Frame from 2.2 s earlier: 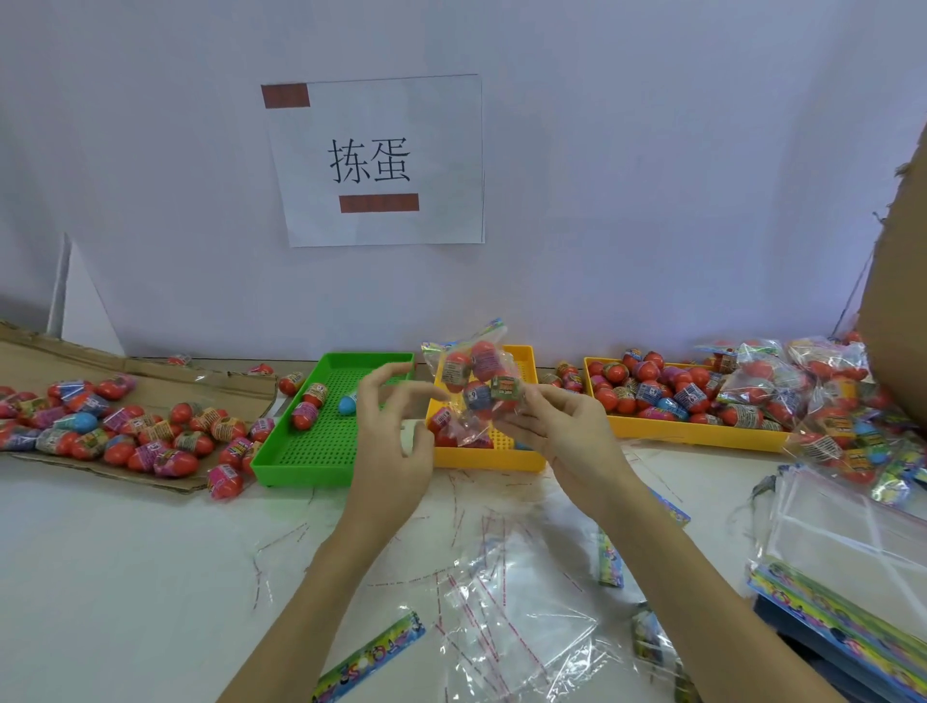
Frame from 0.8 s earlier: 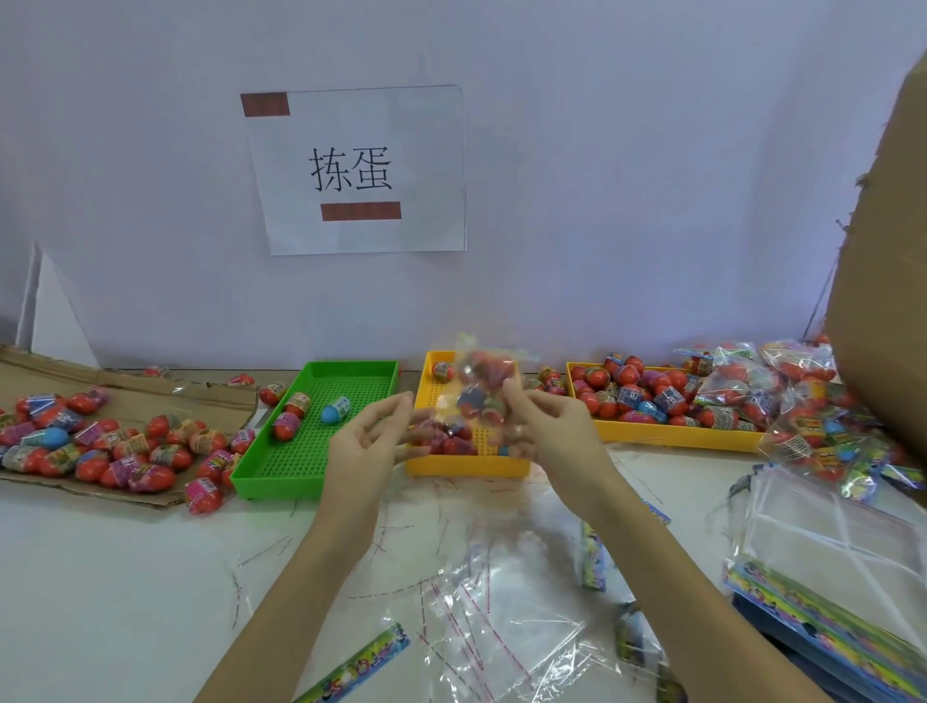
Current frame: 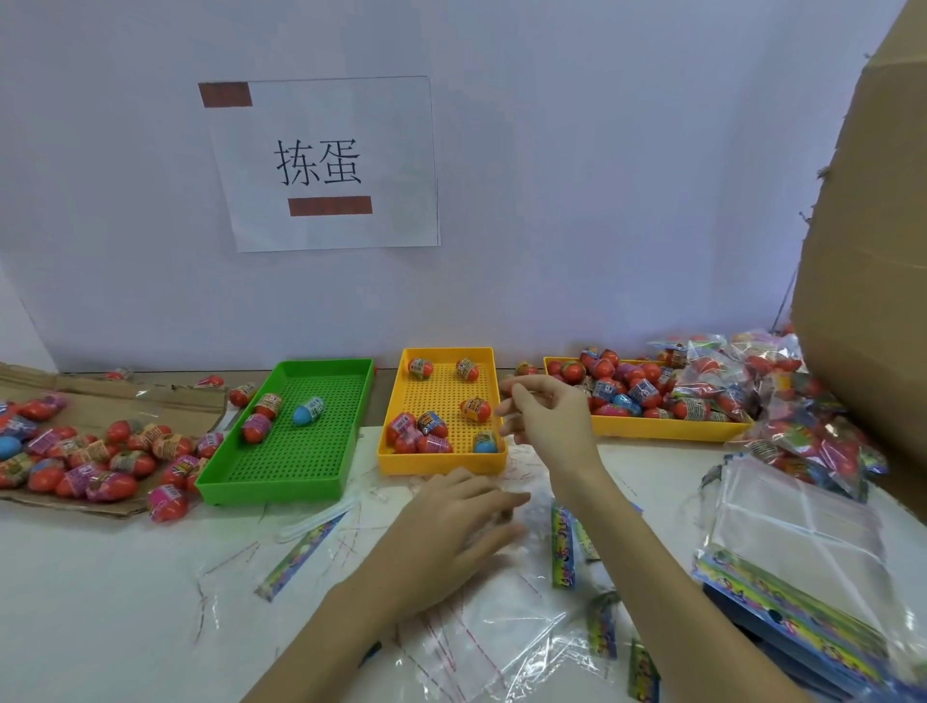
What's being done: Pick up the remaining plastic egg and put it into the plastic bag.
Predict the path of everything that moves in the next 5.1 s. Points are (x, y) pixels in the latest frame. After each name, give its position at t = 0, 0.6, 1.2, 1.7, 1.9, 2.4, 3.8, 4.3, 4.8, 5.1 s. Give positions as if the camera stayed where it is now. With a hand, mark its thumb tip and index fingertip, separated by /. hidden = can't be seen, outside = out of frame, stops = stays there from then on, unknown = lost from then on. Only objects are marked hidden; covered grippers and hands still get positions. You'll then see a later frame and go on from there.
clear plastic bag with colorful header: hidden (465, 433) (457, 405) (414, 417) (417, 416) (440, 460) (407, 455) (399, 459) (424, 464) (411, 467)
left hand: (529, 525)/(529, 497) (456, 440)/(472, 448) (435, 433)/(441, 433) (411, 420)/(424, 418) (442, 428)/(433, 414) (406, 412)/(441, 424) (401, 406)/(378, 443) (391, 401)/(394, 422) (456, 471)/(432, 403) (459, 478)/(441, 420)
right hand: (519, 389)/(502, 389) (468, 389)/(449, 405) (521, 372)/(520, 367) (435, 429)/(423, 410) (428, 433)/(430, 403) (445, 407)/(449, 369) (414, 424)/(427, 432) (390, 455)/(404, 436) (450, 412)/(439, 408) (420, 428)/(405, 425)

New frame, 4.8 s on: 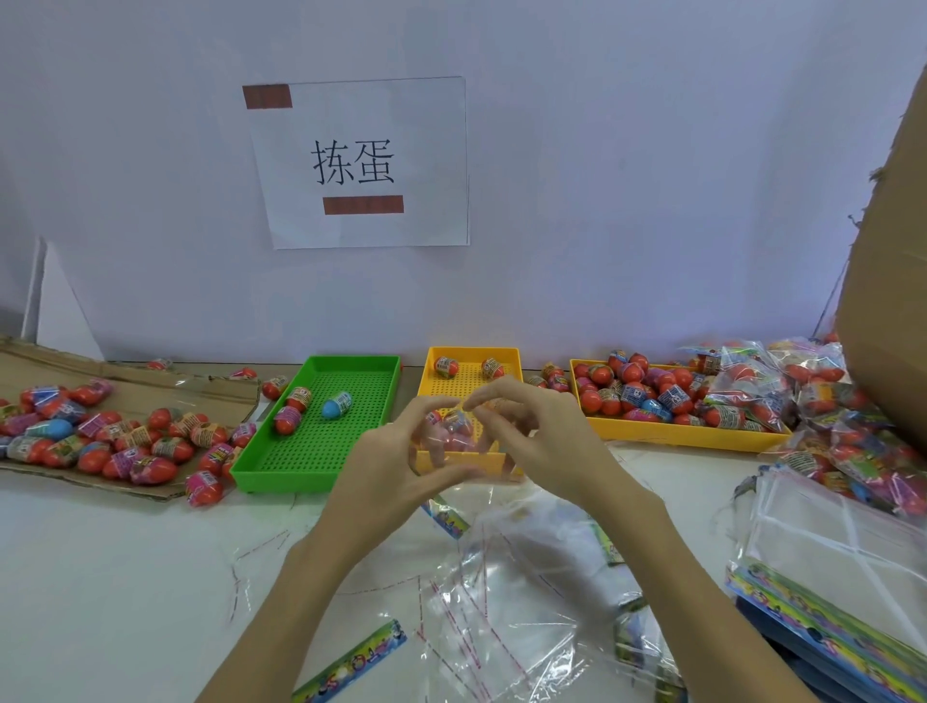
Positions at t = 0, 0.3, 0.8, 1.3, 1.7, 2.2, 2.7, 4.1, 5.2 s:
clear plastic bag with colorful header: (452, 461) (439, 464) (416, 445) (408, 445) (414, 446) (432, 460) (421, 469) (436, 476) (429, 481)
red toy egg with pink wrapper: hidden hidden (461, 443) (482, 415) (500, 391) (477, 382) (469, 394) (467, 387) (456, 413)
left hand: (484, 469)/(461, 401) (487, 476)/(470, 419) (435, 428)/(429, 422) (430, 415)/(431, 411) (435, 417)/(432, 417) (459, 436)/(461, 424) (423, 404)/(442, 416) (443, 425)/(441, 411) (458, 432)/(439, 389)
right hand: (479, 410)/(468, 406) (449, 426)/(434, 422) (499, 401)/(483, 393) (464, 438)/(456, 439) (494, 394)/(500, 384) (477, 395)/(475, 366) (465, 402)/(463, 374) (471, 399)/(474, 375) (461, 417)/(458, 402)

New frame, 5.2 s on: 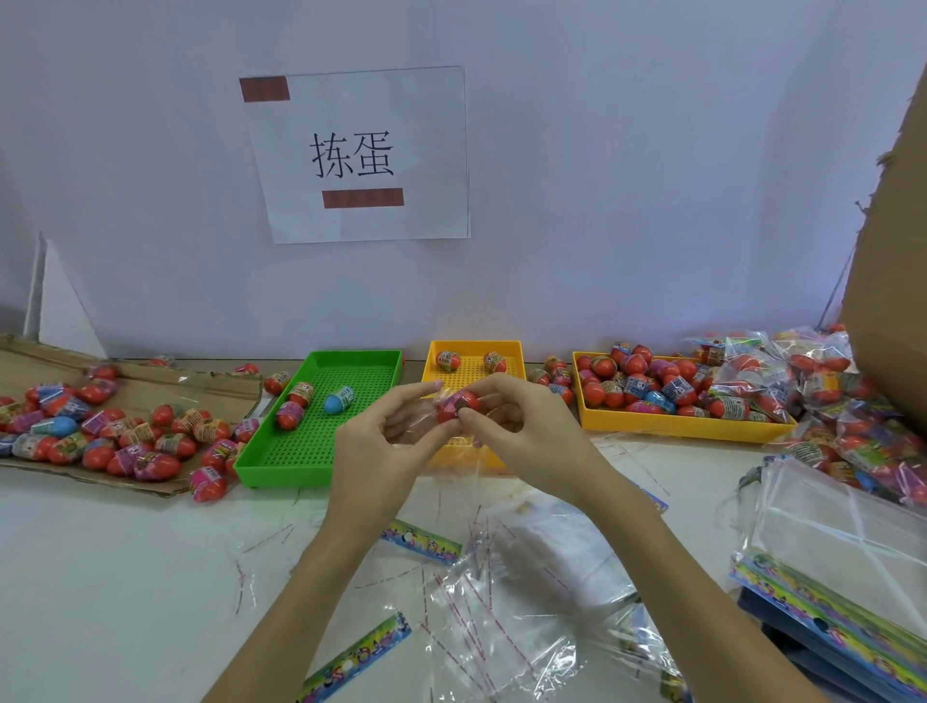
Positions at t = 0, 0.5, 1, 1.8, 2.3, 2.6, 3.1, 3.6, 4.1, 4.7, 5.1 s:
clear plastic bag with colorful header: (432, 474) (437, 474) (434, 486) (443, 454) (445, 444) (441, 437) (434, 433) (437, 479) (426, 448) (441, 459) (444, 459)
red toy egg with pink wrapper: (458, 406) (443, 426) (428, 497) (442, 455) (439, 440) (438, 425) (432, 415) (421, 466) (405, 439) (424, 450) (420, 446)
blue toy egg: hidden hidden hidden hidden (517, 433) (517, 433) (517, 433) (517, 433) (500, 407) (479, 376) (449, 421)
left hand: (460, 426)/(441, 382) (463, 435)/(450, 385) (454, 438)/(448, 389) (454, 426)/(448, 430) (463, 470)/(447, 413) (464, 446)/(442, 410) (461, 435)/(449, 403) (470, 494)/(465, 456) (454, 444)/(441, 413) (477, 466)/(463, 417) (476, 452)/(460, 416)
right hand: (464, 410)/(460, 395) (458, 415)/(450, 406) (439, 430)/(450, 441) (464, 431)/(478, 429) (461, 421)/(469, 423) (468, 414)/(466, 439) (468, 409)/(452, 427) (458, 405)/(447, 443) (523, 435)/(493, 423) (481, 389)/(486, 359) (473, 397)/(461, 399)

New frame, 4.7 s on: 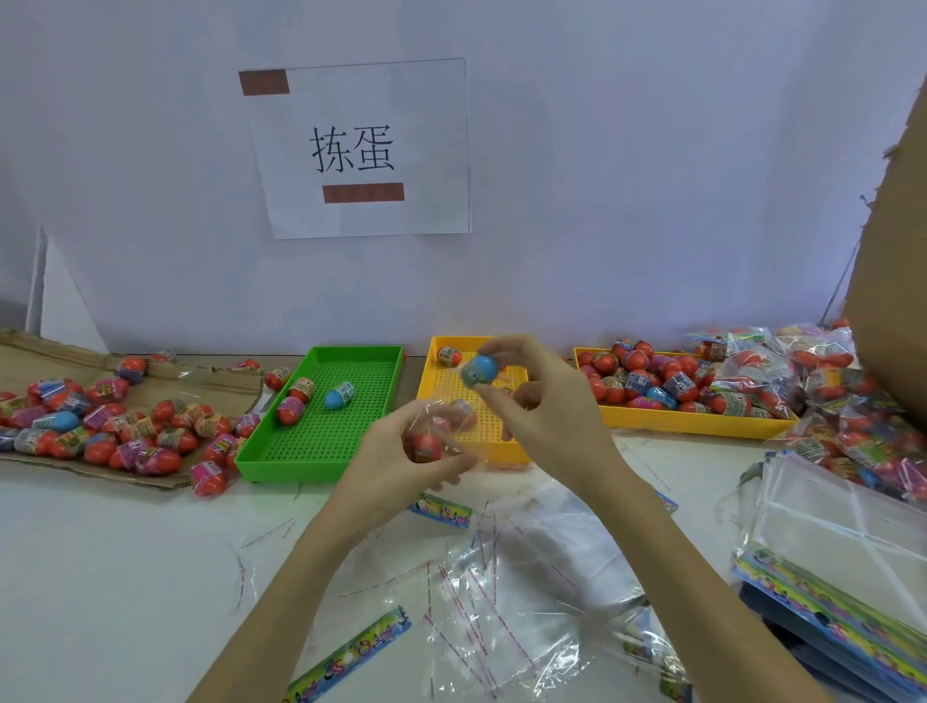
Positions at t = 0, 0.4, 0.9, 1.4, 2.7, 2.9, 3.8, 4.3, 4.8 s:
clear plastic bag with colorful header: (442, 454) (445, 454) (448, 459) (453, 462) (392, 432) (385, 432) (433, 442) (432, 438) (420, 451)
blue toy egg: (479, 371) (449, 416) (455, 433) (464, 449) (405, 447) (400, 440) (439, 467) (437, 463) (423, 463)
red toy egg with printed wrapper: hidden hidden hidden hidden hidden hidden (467, 371) (437, 412) (403, 422)
left hand: (477, 461)/(464, 412) (476, 447)/(461, 411) (481, 450)/(469, 411) (487, 463)/(477, 416) (408, 394)/(397, 390) (392, 379)/(381, 381) (469, 432)/(451, 399) (467, 425)/(454, 396) (445, 411)/(436, 407)
right hand: (481, 384)/(486, 354) (474, 393)/(461, 394) (452, 421)/(458, 418) (465, 417)/(468, 426) (443, 444)/(423, 431) (443, 443)/(423, 423) (463, 384)/(475, 356) (460, 388)/(446, 395) (466, 384)/(443, 387)

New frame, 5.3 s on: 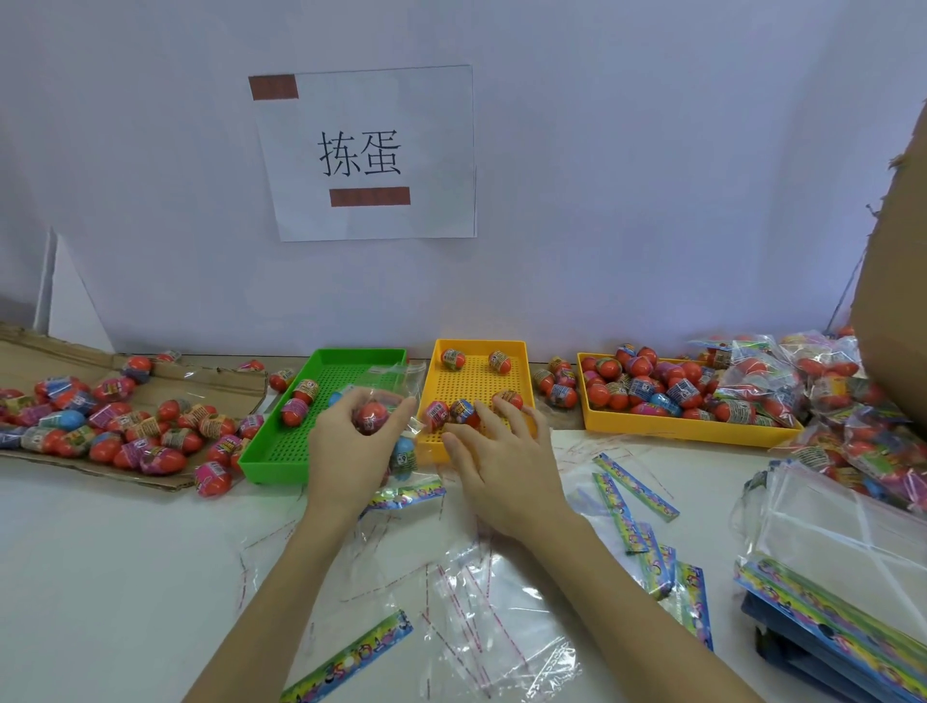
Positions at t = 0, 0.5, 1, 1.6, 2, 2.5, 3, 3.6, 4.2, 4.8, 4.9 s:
clear plastic bag with colorful header: (394, 446) (421, 458) (424, 454) (429, 457) (431, 462) (429, 456) (428, 456) (431, 459) (439, 466) (463, 457) (462, 457)
red toy egg with pink wrapper: hidden (403, 483) hidden hidden hidden hidden hidden hidden (416, 489) (446, 481) (446, 481)
blue toy egg: (403, 455) (428, 473) (431, 473) (435, 478) (436, 479) (434, 475) (433, 472) (433, 477) (441, 478) (473, 471) (472, 472)
red toy egg with printed wrapper: (369, 416) (411, 426) (416, 429) (422, 436) (420, 434) (418, 432) (418, 430) (418, 434) (423, 446) hidden hidden
red toy egg with blue wrapper: (465, 413) (481, 383) (449, 408) (463, 400) (468, 383) (455, 403) (459, 394) (454, 417) (450, 439) (468, 438) (466, 438)
left hand: (412, 398)/(402, 403) (452, 421)/(438, 408) (451, 435)/(450, 402) (471, 440)/(456, 393) (465, 435)/(453, 391) (465, 431)/(452, 390) (463, 428)/(449, 386) (461, 428)/(447, 394) (436, 401)/(438, 400) (452, 430)/(431, 392) (451, 425)/(428, 392)
right hand: (453, 432)/(447, 425) (474, 385)/(490, 367) (453, 413)/(442, 385) (462, 406)/(457, 377) (475, 383)/(474, 364) (461, 409)/(453, 382) (464, 404)/(457, 375) (455, 410)/(443, 413) (465, 406)/(465, 415) (489, 405)/(478, 379) (481, 408)/(470, 379)

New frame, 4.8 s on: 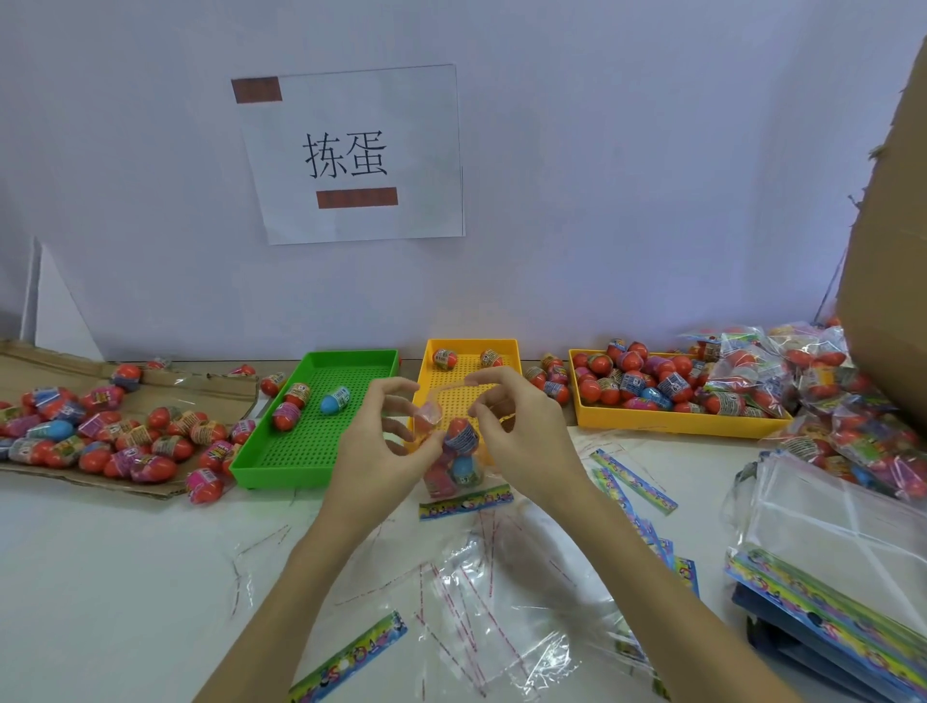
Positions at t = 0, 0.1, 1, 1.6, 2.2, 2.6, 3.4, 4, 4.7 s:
clear plastic bag with colorful header: (455, 457) (454, 457) (465, 462) (456, 474) (459, 481) (461, 482) (417, 462) stops
red toy egg with pink wrapper: (439, 481) (438, 481) (448, 492) (444, 495) (447, 501) (447, 500) (399, 486) stops
blue toy egg: (465, 471) (464, 471) (474, 482) (472, 487) (475, 491) (477, 493) (427, 480) stops
red toy egg with printed wrapper: hidden hidden (446, 456) (449, 460) (449, 465) (452, 467) (408, 453) stops
red toy egg with blue wrapper: (459, 438) (457, 438) (475, 446) (472, 451) (469, 457) (474, 460) (437, 444) (447, 448) (445, 448)
left hand: (444, 431)/(422, 393) (442, 425)/(418, 392) (439, 410)/(433, 406) (436, 414)/(449, 407) (436, 419)/(450, 410) (441, 420)/(453, 402) (379, 408)/(393, 402) (393, 407)/(405, 402) (410, 419)/(414, 402)
right hand: (480, 404)/(468, 379) (472, 407)/(460, 379) (497, 403)/(490, 377) (448, 409)/(446, 400) (459, 404)/(464, 402) (465, 404)/(465, 399) (581, 376)/(583, 379) (481, 409)/(466, 415) (500, 412)/(479, 411)

